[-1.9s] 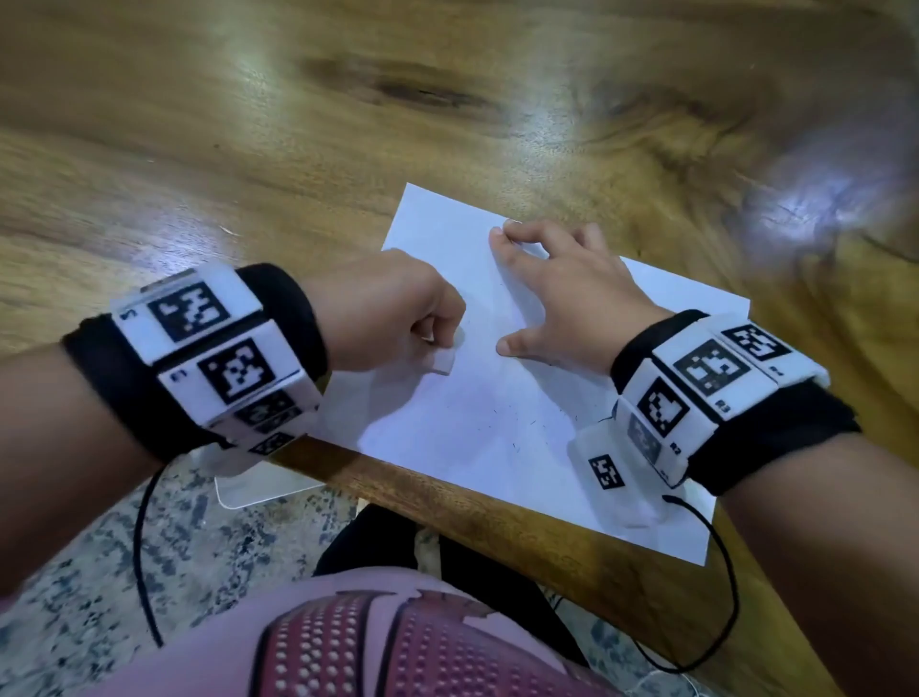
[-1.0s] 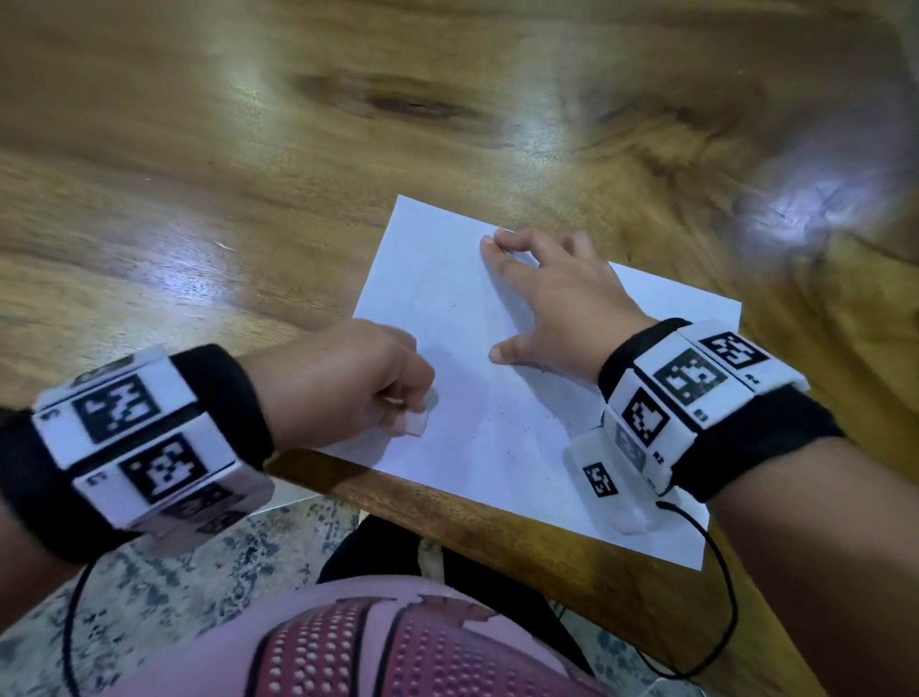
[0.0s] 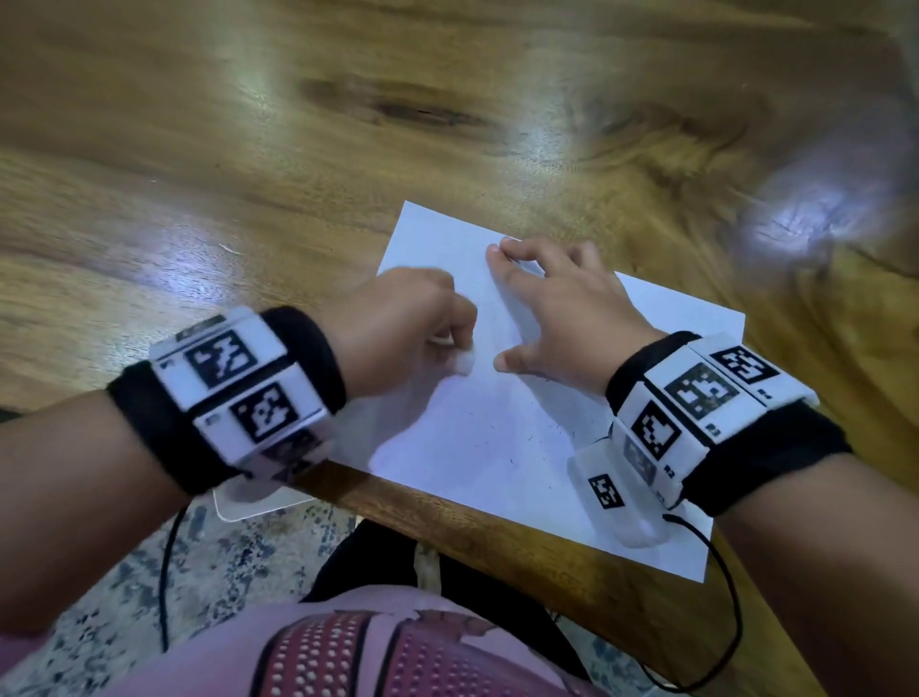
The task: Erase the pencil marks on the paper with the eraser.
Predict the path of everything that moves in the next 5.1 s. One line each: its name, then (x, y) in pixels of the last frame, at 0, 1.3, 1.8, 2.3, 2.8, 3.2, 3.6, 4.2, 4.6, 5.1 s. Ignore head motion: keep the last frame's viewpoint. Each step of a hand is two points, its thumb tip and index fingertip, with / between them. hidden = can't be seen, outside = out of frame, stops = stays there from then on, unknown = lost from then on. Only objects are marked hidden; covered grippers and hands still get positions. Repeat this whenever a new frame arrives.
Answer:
small white eraser: (461, 361) (448, 222) (429, 234) (403, 347) (412, 364) (409, 370) (415, 355) (431, 349) (429, 358) (423, 352)
left hand: (466, 367)/(463, 364) (449, 224)/(451, 212) (423, 231)/(430, 221) (411, 344)/(401, 340) (427, 366)/(408, 361) (411, 370)/(401, 371) (420, 355)/(406, 354) (436, 347)/(427, 350) stops
right hand: (489, 359)/(487, 240) (451, 377)/(464, 246) (455, 387)/(456, 251) (454, 386)/(453, 244) (454, 384)/(456, 242) (454, 384)/(456, 242) (455, 381)/(456, 242) (469, 373)/(447, 259) stops

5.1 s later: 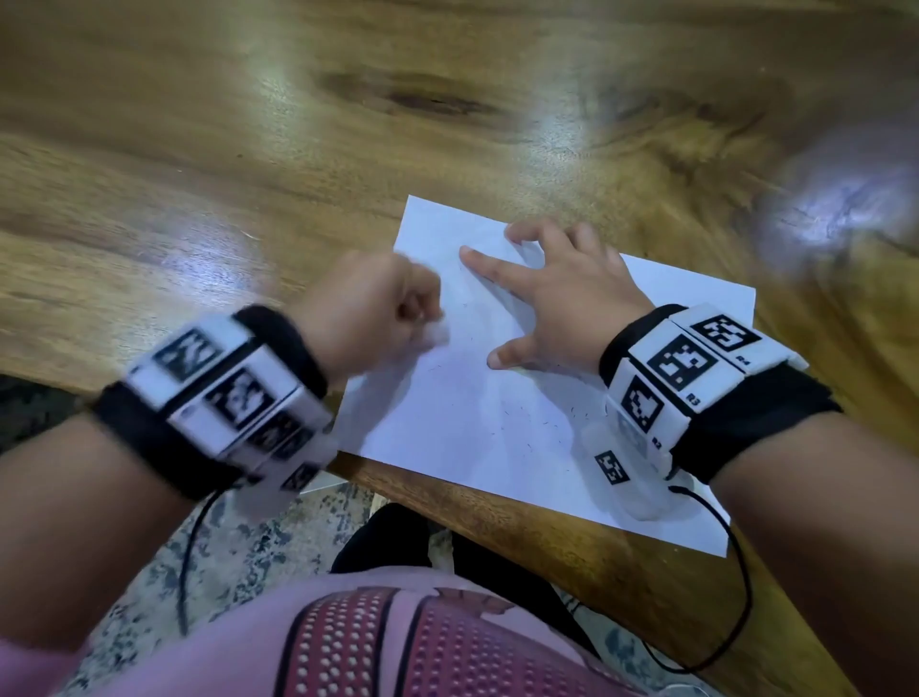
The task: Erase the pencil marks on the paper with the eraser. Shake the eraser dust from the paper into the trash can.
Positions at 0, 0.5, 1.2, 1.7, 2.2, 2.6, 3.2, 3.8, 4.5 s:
small white eraser: (434, 333) (417, 402) (457, 332) (425, 336) (443, 439) (445, 428) (467, 261) (490, 180) (490, 180)
left hand: (444, 335)/(435, 334) (423, 405)/(415, 400) (467, 337)/(461, 325) (437, 338)/(421, 332) (444, 436)/(445, 433) (452, 430)/(444, 426) (466, 264)/(472, 248) (456, 261)/(421, 194) (427, 225)/(419, 217)
right hand: (480, 355)/(463, 241) (484, 357)/(468, 249) (487, 376)/(469, 248) (486, 373)/(468, 248) (486, 374)/(468, 249) (485, 373)/(467, 247) (484, 376)/(471, 264) (664, 314)/(725, 250) (672, 324)/(710, 269)

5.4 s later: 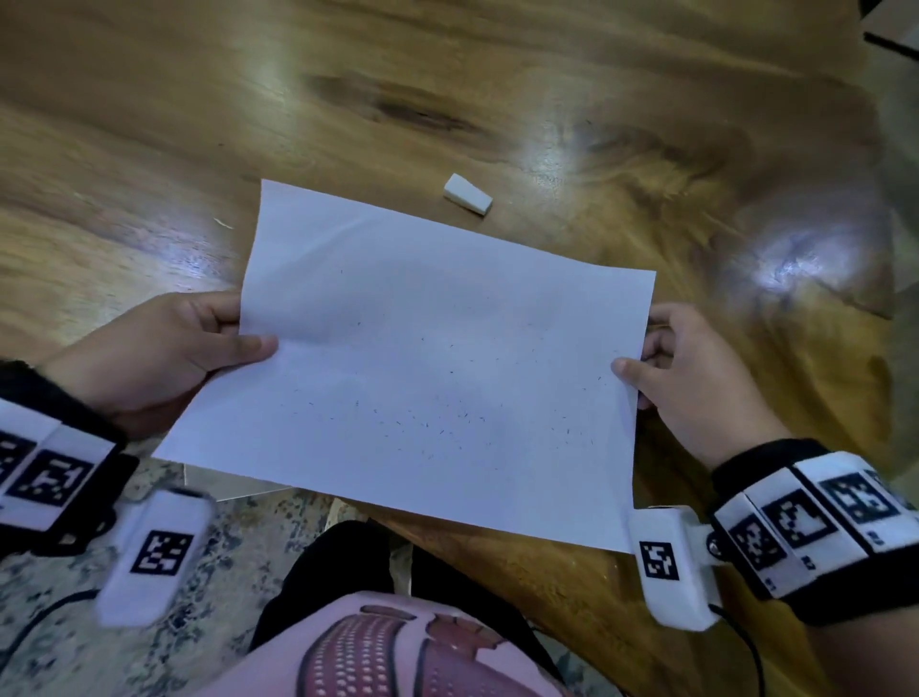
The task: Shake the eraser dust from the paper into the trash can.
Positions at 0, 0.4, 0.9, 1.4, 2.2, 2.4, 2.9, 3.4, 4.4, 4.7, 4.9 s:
white sheet of paper: (435, 368) (266, 418) outside (114, 558) (200, 521) (194, 518) (173, 532) (175, 526) (161, 531) (174, 517) (163, 525)
left hand: (264, 377)/(311, 323) (45, 470)/(99, 416) unknown
right hand: (610, 351)/(619, 319) (457, 344)/(454, 314) (126, 429)/(83, 406) (209, 443)/(186, 427) (256, 427)/(251, 412) (205, 467)/(199, 441) (152, 564)/(142, 533) (178, 545)/(181, 516) (252, 467)/(271, 455) (161, 557)/(170, 528) (252, 487)/(266, 455)

